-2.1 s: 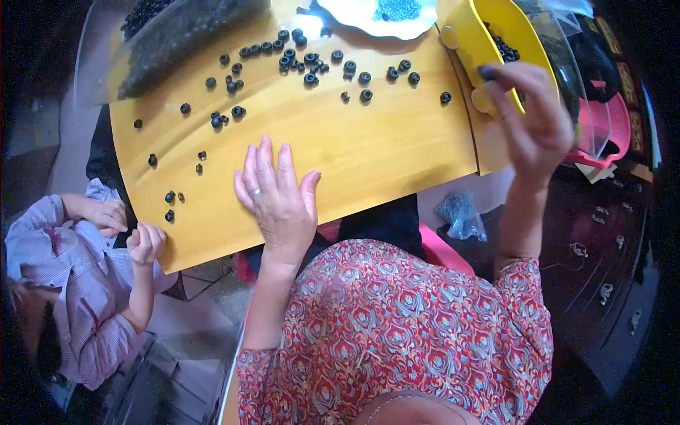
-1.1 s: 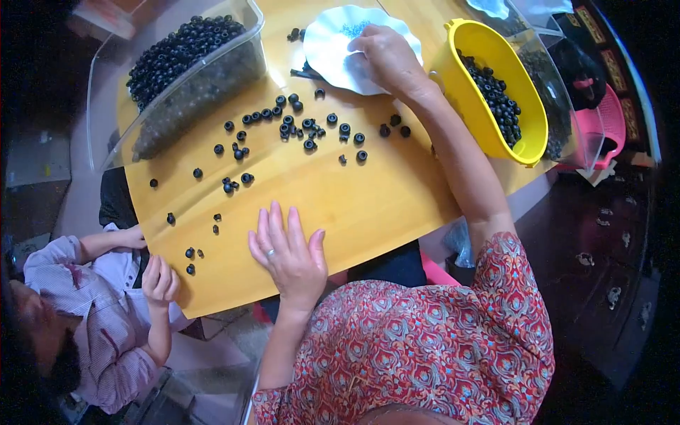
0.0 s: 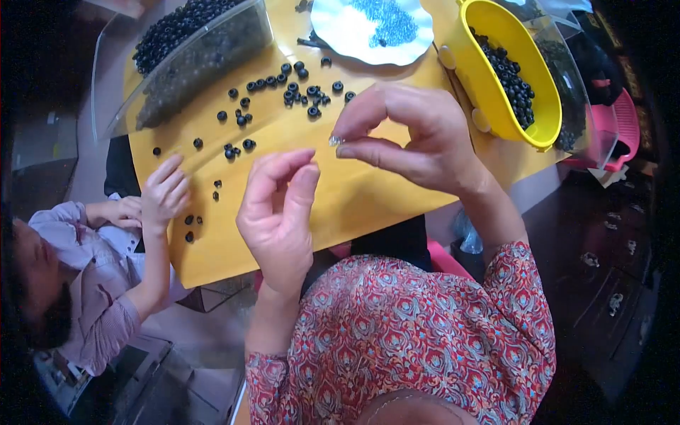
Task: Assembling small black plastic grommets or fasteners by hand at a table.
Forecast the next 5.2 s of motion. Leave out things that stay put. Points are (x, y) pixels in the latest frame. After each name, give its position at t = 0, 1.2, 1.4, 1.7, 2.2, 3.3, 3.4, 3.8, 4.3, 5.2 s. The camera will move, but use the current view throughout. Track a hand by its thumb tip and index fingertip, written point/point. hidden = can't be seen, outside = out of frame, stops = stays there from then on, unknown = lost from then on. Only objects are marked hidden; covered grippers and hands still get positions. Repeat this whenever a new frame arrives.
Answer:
small metal spring: (334, 140) (329, 292) (330, 295) (291, 248) (298, 204) hidden hidden hidden hidden hidden
small metal spring: hidden (336, 292) (336, 296) (325, 234) hidden hidden hidden hidden hidden hidden
round black cord lock shell: (293, 87) (293, 87) (293, 87) (293, 87) (293, 87) (293, 87) (293, 87) hidden hidden (292, 138)
left hand: (311, 170)/(305, 155) (342, 299)/(317, 283) (334, 309)/(314, 286) (267, 257)/(283, 244) (283, 205)/(294, 203) (279, 139)/(276, 135) (279, 122)/(277, 119) (272, 80)/(272, 74) (291, 84)/(282, 77) (298, 147)/(289, 122)
right hand: (351, 150)/(351, 134) (341, 292)/(343, 281) (341, 297)/(339, 282) (341, 241)/(335, 231) (390, 22)/(383, 13) (367, 134)/(357, 126) (369, 129)/(358, 121) (370, 123)/(364, 114) (366, 126)/(362, 116) (372, 126)/(367, 117)

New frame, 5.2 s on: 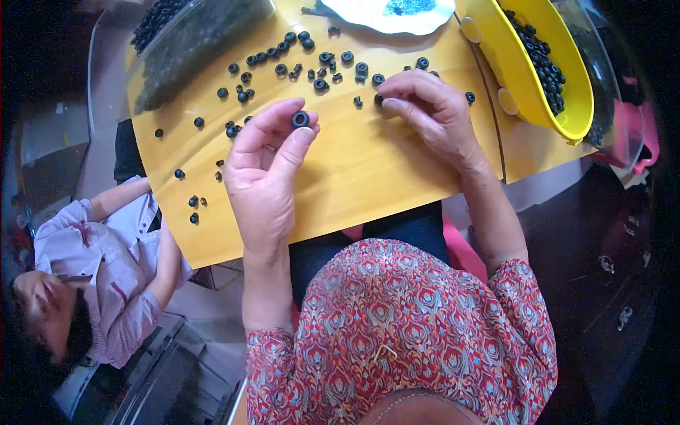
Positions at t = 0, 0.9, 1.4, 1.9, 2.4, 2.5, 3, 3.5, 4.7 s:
small metal spring: hidden hidden hidden hidden hidden hidden (331, 75) hidden (308, 116)
round black cord lock shell: (301, 119) (286, 144) (297, 147) (302, 146) (303, 125) stops
left hand: (307, 129)/(297, 101) (271, 159)/(286, 134) (300, 159)/(287, 136) (309, 158)/(291, 136) (307, 134)/(297, 121) (307, 133)/(298, 121) (307, 131)/(294, 112) (305, 135)/(289, 112) (303, 132)/(300, 107)
right hand: (392, 104)/(387, 93) (395, 96)/(392, 84) (393, 98)/(390, 88) (393, 97)/(387, 84) (387, 99)/(380, 86) (380, 84)/(373, 73) (337, 79)/(336, 68) (317, 122)/(300, 110) (320, 121)/(312, 106)

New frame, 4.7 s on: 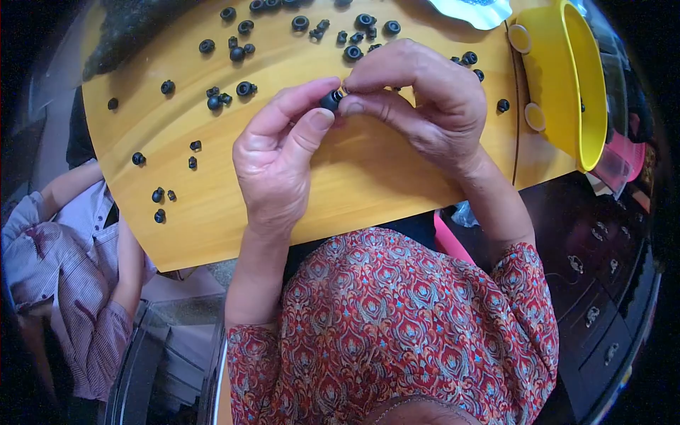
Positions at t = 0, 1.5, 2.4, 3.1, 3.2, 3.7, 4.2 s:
small metal spring: (339, 95) (291, 94) (299, 95) (308, 145) (316, 146) (320, 154) hidden
round black cord lock shell: (330, 102) (291, 94) (297, 96) (306, 146) (311, 148) (313, 156) (324, 161)
black cord lock plunger: (342, 37) (356, 40) (359, 74) (350, 124) (345, 127) (330, 160) (336, 161)
left hand: (327, 114)/(324, 79) (273, 106)/(298, 85) (280, 105)/(306, 86) (284, 159)/(308, 129) (288, 162)/(310, 132) (290, 166)/(313, 133) (303, 168)/(320, 136)
right hand: (356, 104)/(355, 84) (380, 39)/(369, 26) (370, 76)/(341, 55) (370, 136)/(348, 97) (363, 144)/(344, 101) (353, 178)/(342, 150) (360, 174)/(344, 148)

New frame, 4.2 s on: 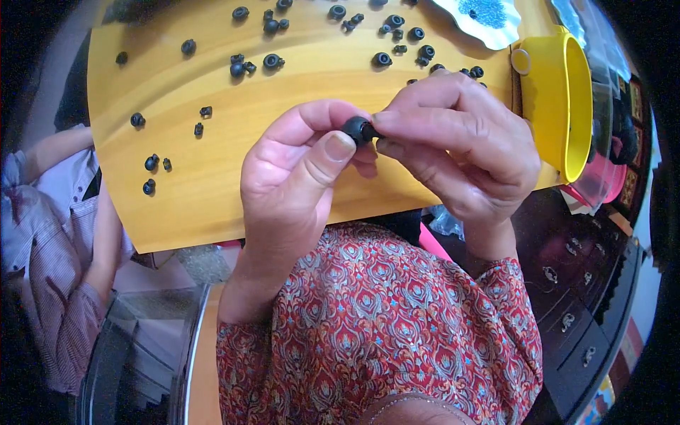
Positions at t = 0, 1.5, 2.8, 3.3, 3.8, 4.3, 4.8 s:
round black cord lock shell: (357, 131) (366, 129) (379, 136) (392, 157) (400, 160) (414, 189) (395, 151)
black cord lock plunger: (373, 131) (383, 128) (398, 137) (411, 163) (414, 167) (412, 161) (409, 154)
left hand: (336, 134)/(351, 109) (345, 128)/(363, 112) (365, 139)/(370, 114) (394, 154)/(386, 128) (402, 154)/(394, 143) (412, 186)/(395, 172) (381, 140)/(385, 124)
right hand: (388, 149)/(386, 117) (394, 145)/(387, 113) (401, 163)/(415, 121) (421, 197)/(392, 133) (426, 200)/(389, 135) (427, 222)/(399, 172) (430, 203)/(379, 132)

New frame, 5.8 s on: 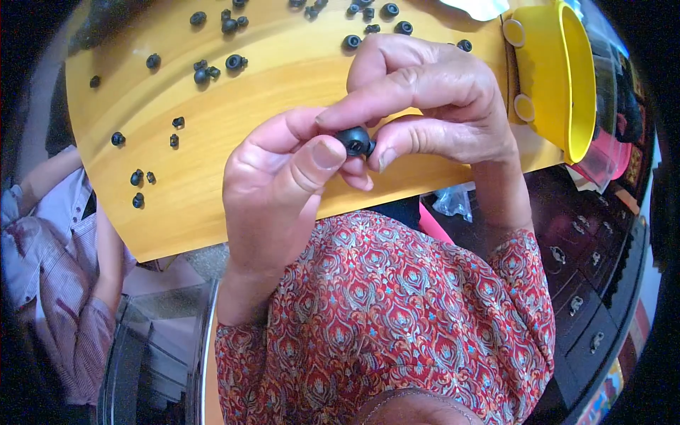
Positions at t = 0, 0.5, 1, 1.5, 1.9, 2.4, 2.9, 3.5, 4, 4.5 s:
round black cord lock shell: (354, 141) (364, 152) (330, 125) (351, 167) (364, 205) (356, 216) (351, 206) (352, 217) (330, 192) (375, 206)
black cord lock plunger: (370, 148) (356, 140) (343, 133) (360, 160) (375, 199) (373, 215) (368, 201) (355, 194) (346, 189) (387, 199)
left hand: (327, 137)/(350, 119) (340, 145)/(362, 138) (295, 123)/(335, 110) (328, 173)/(350, 144) (348, 211)/(358, 177) (359, 218)/(343, 199) (350, 212)/(336, 196) (357, 217)/(343, 203) (334, 204)/(321, 182) (364, 220)/(364, 176)
right hand: (383, 171)/(336, 114) (369, 178)/(353, 128) (384, 150)/(357, 95) (370, 196)/(348, 145) (389, 212)/(382, 189) (381, 216)/(387, 210) (379, 221)/(384, 191) (372, 217)/(377, 213) (375, 211)/(372, 201) (390, 225)/(375, 187)

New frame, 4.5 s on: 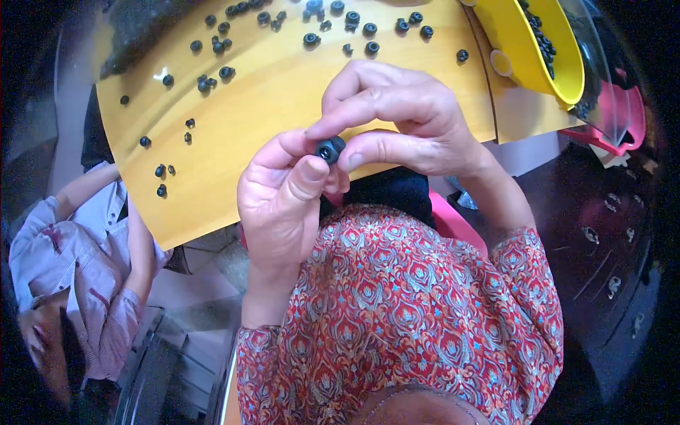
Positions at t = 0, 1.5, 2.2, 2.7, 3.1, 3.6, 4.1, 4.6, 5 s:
small black plastic piece: hidden hidden hidden (297, 12) (318, 138) (322, 181) (325, 225) (327, 246) hidden
left hand: (311, 158)/(322, 132) (335, 135)/(307, 103) (334, 126)/(304, 97) (344, 126)/(319, 105) (294, 131)/(313, 117) (301, 201)/(318, 185) (307, 226)/(325, 204) (316, 236)/(326, 214) (298, 245)/(306, 207)
right hand: (349, 170)/(319, 131) outside (276, 2)/outside (301, 20)/(298, 9) (327, 153)/(316, 134) (331, 226)/(310, 220) (337, 243)/(325, 239) (346, 262)/(334, 261) (327, 256)/(313, 249)

